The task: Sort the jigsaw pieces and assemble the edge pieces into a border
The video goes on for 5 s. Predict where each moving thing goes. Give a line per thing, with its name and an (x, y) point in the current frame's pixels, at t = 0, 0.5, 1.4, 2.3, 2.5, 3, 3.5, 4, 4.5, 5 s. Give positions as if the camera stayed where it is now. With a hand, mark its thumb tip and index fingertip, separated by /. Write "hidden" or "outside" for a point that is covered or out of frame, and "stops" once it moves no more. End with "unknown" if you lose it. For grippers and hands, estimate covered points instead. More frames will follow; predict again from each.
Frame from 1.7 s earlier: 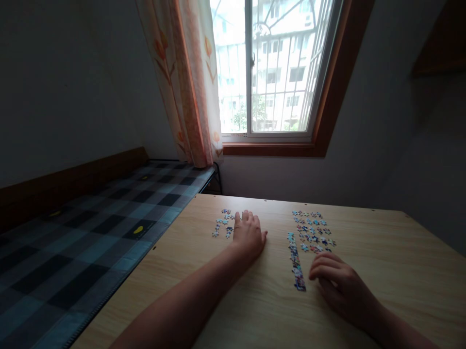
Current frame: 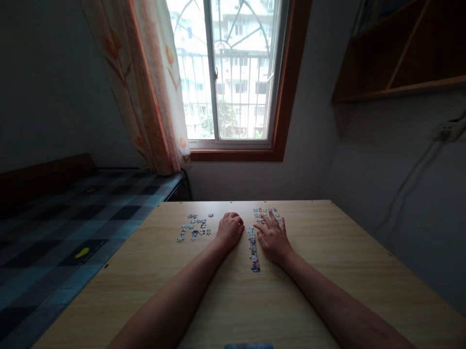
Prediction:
left hand: (243, 225)/(244, 225) (248, 226)/(249, 226) (245, 224)/(247, 223) (247, 224)/(249, 223) (248, 224)/(249, 223) (249, 226)/(249, 225) (240, 221)/(240, 222) (182, 221)/(181, 219) (192, 224)/(193, 221) (195, 225)/(193, 223)

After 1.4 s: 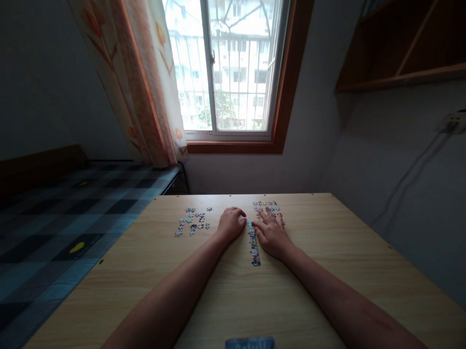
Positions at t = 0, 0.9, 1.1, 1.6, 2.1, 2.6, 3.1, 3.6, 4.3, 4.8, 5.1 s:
light blue jigsaw edge piece: hidden hidden hidden (192, 216) (192, 216) (192, 216) hidden hidden (191, 217) (207, 207) (242, 222)
left hand: (244, 218)/(246, 217) (246, 219)/(248, 217) (247, 218)/(248, 217) (248, 220)/(248, 220) (239, 215)/(239, 217) (178, 216)/(178, 214) (189, 219)/(191, 216) (193, 219)/(190, 218) (191, 221)/(188, 218) (209, 208)/(203, 210) (242, 222)/(239, 224)

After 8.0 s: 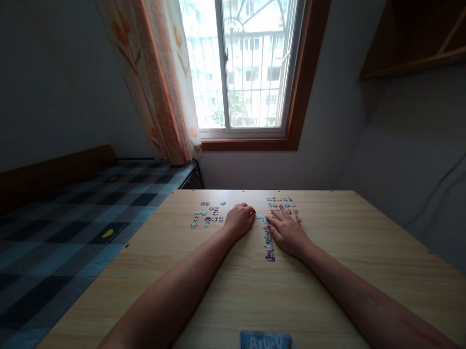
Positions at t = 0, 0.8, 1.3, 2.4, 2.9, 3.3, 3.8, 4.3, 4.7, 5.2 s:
light blue jigsaw edge piece: (197, 213) (197, 213) (197, 213) (197, 213) (196, 211) (197, 208) (251, 217) stops
left hand: (254, 213)/(255, 215) (236, 197)/(239, 198) unknown

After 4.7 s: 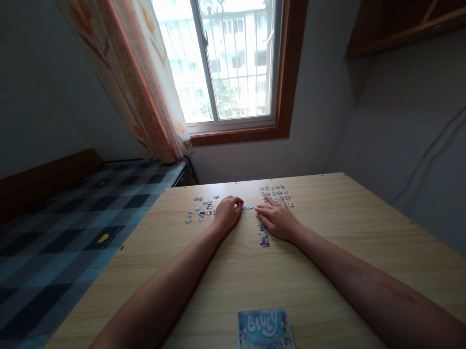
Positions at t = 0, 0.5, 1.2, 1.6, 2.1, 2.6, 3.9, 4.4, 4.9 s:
light blue jigsaw edge piece: (198, 208) (198, 208) (198, 208) (198, 208) (197, 210) (196, 208) (238, 207) (238, 207) hidden
left hand: (241, 204)/(244, 204) (246, 209)/(248, 207) (199, 196)/(201, 197) (196, 210)/(197, 206) (195, 213)/(197, 210) (195, 212)/(194, 211) (236, 205)/(238, 205) (236, 206)/(239, 208) (238, 207)/(238, 213)

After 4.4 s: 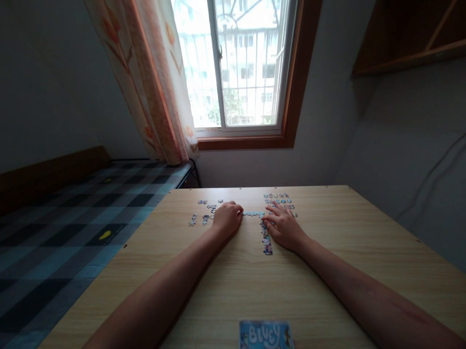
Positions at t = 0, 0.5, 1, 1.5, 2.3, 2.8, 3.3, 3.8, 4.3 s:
left hand: (240, 212)/(243, 214) (243, 213)/(242, 219) (252, 218)/(253, 215) (250, 218)/(253, 207) (193, 228)/(186, 212) (179, 223)/(172, 214) (181, 213)/(173, 207) (186, 199)/(177, 195) (186, 196)/(178, 194)
right hand: (266, 222)/(261, 222) (266, 222)/(261, 222) (269, 218)/(263, 216) (272, 218)/(265, 212) (316, 239)/(312, 216) (344, 227)/(343, 217) (339, 213)/(342, 206) (329, 199)/(333, 194) (325, 194)/(331, 189)

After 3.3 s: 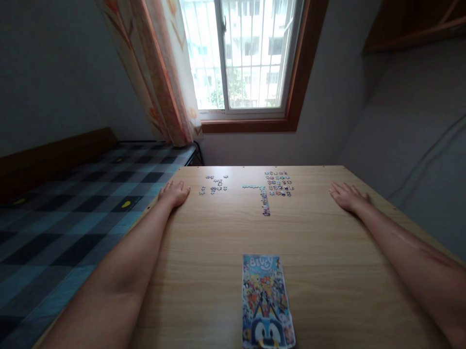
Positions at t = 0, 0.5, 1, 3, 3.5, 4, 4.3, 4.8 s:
blue patterned jigsaw piece: (213, 193) (213, 193) (213, 193) (213, 193) (211, 191) (226, 197) (239, 197) (241, 195)
left hand: (189, 186)/(181, 181) (192, 175)/(184, 172) (192, 173)/(185, 170) (200, 167)/(196, 169) (212, 195)/(210, 188) (225, 204)/(221, 199) (238, 198)/(235, 199) (235, 199)/(242, 203)
right hand: (330, 187)/(333, 182) (323, 176)/(327, 173) (320, 172)/(326, 169) unknown

